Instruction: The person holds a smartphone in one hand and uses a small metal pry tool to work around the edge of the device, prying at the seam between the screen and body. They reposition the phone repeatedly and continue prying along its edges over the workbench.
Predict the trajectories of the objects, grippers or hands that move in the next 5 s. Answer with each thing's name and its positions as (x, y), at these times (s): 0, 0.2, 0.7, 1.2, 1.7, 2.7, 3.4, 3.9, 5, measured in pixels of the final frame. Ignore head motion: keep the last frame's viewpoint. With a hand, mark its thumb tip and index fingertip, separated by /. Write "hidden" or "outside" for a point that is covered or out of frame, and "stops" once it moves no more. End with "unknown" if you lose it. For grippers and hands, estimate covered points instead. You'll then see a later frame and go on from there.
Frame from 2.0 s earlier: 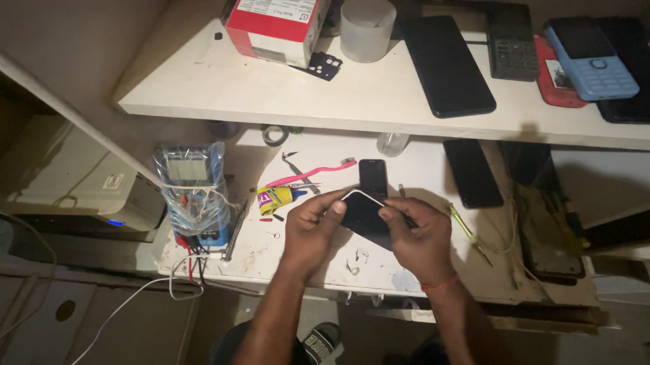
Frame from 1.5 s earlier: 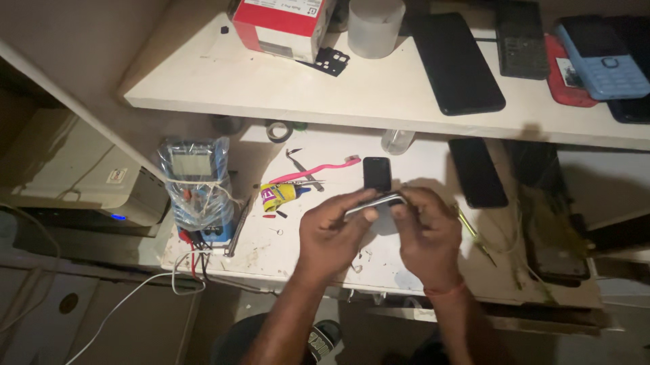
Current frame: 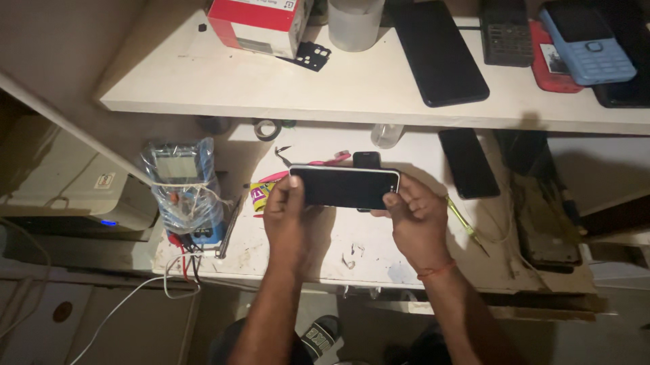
black-screen smartphone with silver rim: (343, 188) (335, 195) (346, 199) (345, 197) (347, 195) (352, 200) (359, 212) (353, 211) (358, 218)
left hand: (294, 178)/(303, 178) (281, 181)/(289, 183) (293, 183)/(300, 182) (295, 183)/(301, 183) (303, 185)/(306, 182) (294, 185)/(303, 183) (309, 192)/(310, 196) (301, 191)/(301, 197) (321, 198)/(313, 203)
right hand: (384, 194)/(380, 172) (376, 200)/(374, 179) (389, 200)/(385, 193) (391, 195)/(381, 185) (391, 194)/(390, 174) (404, 192)/(400, 179) (408, 188)/(407, 195) (415, 190)/(416, 202) (398, 182)/(399, 207)

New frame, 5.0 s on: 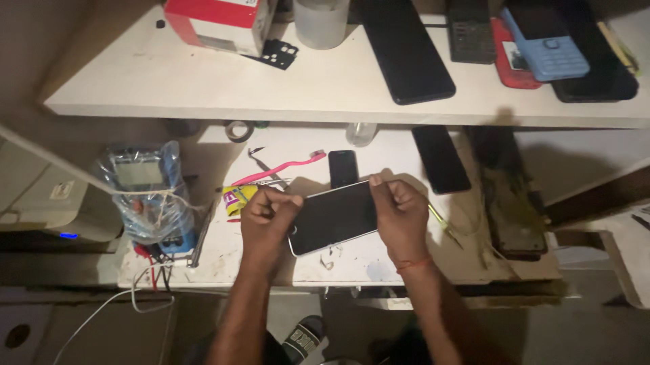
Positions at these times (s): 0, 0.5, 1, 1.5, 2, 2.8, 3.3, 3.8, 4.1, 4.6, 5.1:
black-screen smartphone with silver rim: (336, 217) (325, 240) (305, 259) (310, 249) (337, 228) (342, 242) (342, 233) (343, 239) (346, 237) (346, 237) (356, 228)
left hand: (299, 199)/(291, 204) (312, 233)/(324, 224) (308, 211)/(304, 235) (292, 199)/(296, 202) (312, 207)/(311, 179) (324, 210)/(320, 195) (338, 214)/(339, 202) (340, 214)/(342, 208) (341, 209)/(344, 201) (333, 206)/(342, 203) (337, 211)/(345, 198)
right hand: (375, 179)/(377, 204) (350, 188)/(346, 195) (322, 203)/(321, 204) (319, 212)/(320, 188) (346, 214)/(337, 210) (356, 236)/(345, 222) (368, 224)/(363, 207) (359, 214)/(356, 207) (362, 209)/(358, 200) (354, 214)/(353, 204) (376, 196)/(370, 184)

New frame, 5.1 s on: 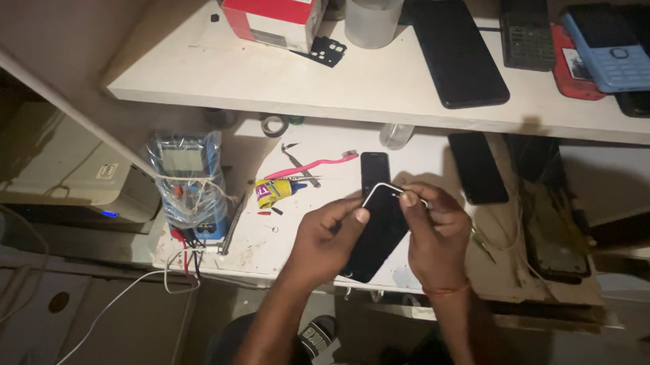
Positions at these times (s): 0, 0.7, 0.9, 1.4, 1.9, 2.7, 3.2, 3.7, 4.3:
black-screen smartphone with silver rim: (383, 231) (378, 251) (376, 254) (375, 247) (369, 237) (355, 193) (359, 195) (357, 183) (390, 184)
left hand: (365, 212)/(373, 200) (370, 218)/(374, 225) (365, 219)/(375, 226) (356, 216)/(369, 216) (346, 208)/(359, 203) (330, 193)/(343, 210) (337, 193)/(345, 214) (346, 215)/(352, 218) (352, 232)/(342, 240)
right hand: (405, 201)/(400, 188) (388, 208)/(394, 202) (396, 202)/(395, 198) (413, 202)/(398, 189) (407, 195)/(394, 208) (371, 214)/(366, 225) (382, 208)/(380, 217) (375, 210)/(371, 212) (422, 191)/(416, 194)

